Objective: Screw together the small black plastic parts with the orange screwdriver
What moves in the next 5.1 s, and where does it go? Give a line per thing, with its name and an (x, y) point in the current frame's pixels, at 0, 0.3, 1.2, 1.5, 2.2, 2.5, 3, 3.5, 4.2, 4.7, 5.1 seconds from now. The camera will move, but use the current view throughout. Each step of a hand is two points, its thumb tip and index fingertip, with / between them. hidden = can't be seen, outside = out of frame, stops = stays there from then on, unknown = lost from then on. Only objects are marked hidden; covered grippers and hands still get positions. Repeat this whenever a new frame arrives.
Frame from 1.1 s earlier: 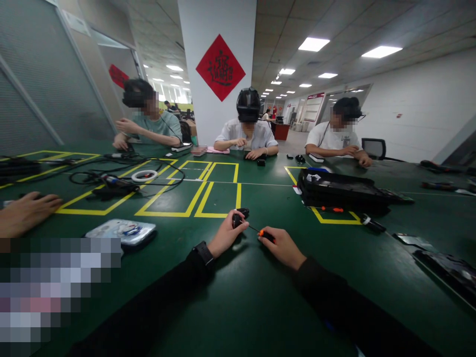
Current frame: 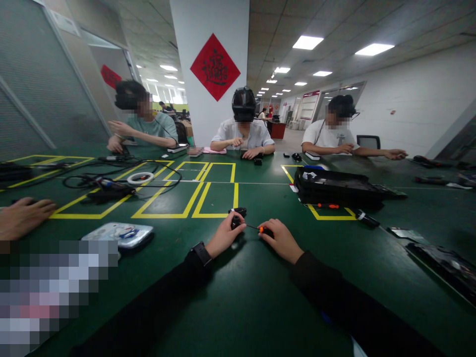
right hand: (261, 234)/(260, 230) (264, 230)/(263, 233) (264, 233)/(262, 229) (267, 226)/(263, 231) (264, 228)/(262, 232) (264, 232)/(263, 228) (265, 227)/(262, 229) (266, 227)/(262, 228) (265, 227)/(263, 231) (264, 234)/(263, 229) (265, 230)/(262, 231)

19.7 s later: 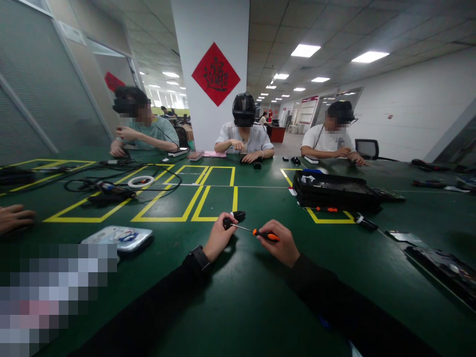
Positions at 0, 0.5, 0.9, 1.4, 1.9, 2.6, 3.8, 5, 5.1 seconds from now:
orange and black screwdriver: (257, 232) (258, 232) (259, 230) (260, 229) (264, 226) (264, 222) (258, 239) stops
small black plastic part: (228, 223) (228, 224) (228, 223) (229, 223) (229, 223) (229, 223) (266, 220) (347, 231) (349, 231)
left hand: (235, 226)/(235, 221) (236, 226)/(235, 221) (236, 226)/(235, 222) (239, 222)/(236, 222) (239, 222)/(236, 220) (239, 222)/(239, 223) (253, 236)/(256, 238) (252, 240)/(257, 241) (252, 241)/(257, 241)
right hand: (261, 237)/(261, 234) (262, 237)/(261, 233) (263, 236)/(263, 232) (264, 235)/(264, 232) (266, 230)/(266, 228) (267, 228)/(264, 225) (265, 227)/(268, 218) (358, 233)/(350, 224) (356, 232)/(352, 222)

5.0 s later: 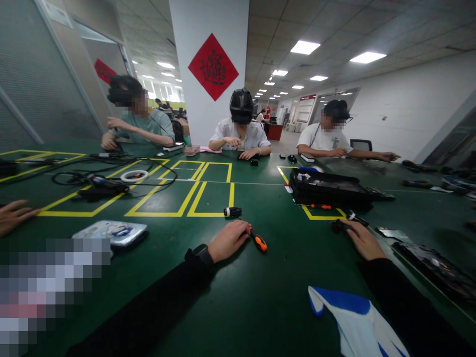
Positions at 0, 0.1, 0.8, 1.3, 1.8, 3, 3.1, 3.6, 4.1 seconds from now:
small black plastic part: (340, 227) (341, 227) (341, 230) (367, 232) (369, 234) (361, 231) stops
left hand: (248, 236)/(253, 236) (249, 236)/(253, 236) (249, 236)/(253, 236) (250, 236)/(253, 236) (253, 233)/(256, 230) (265, 245)/(268, 234) stops
right hand: (350, 230)/(343, 221) (348, 228)/(344, 219) (337, 231)/(334, 225) (363, 232)/(365, 222) (258, 237)/(253, 236) (365, 231)/(358, 229) (364, 231)/(357, 229) (361, 233)/(359, 228) (359, 235)/(362, 226)

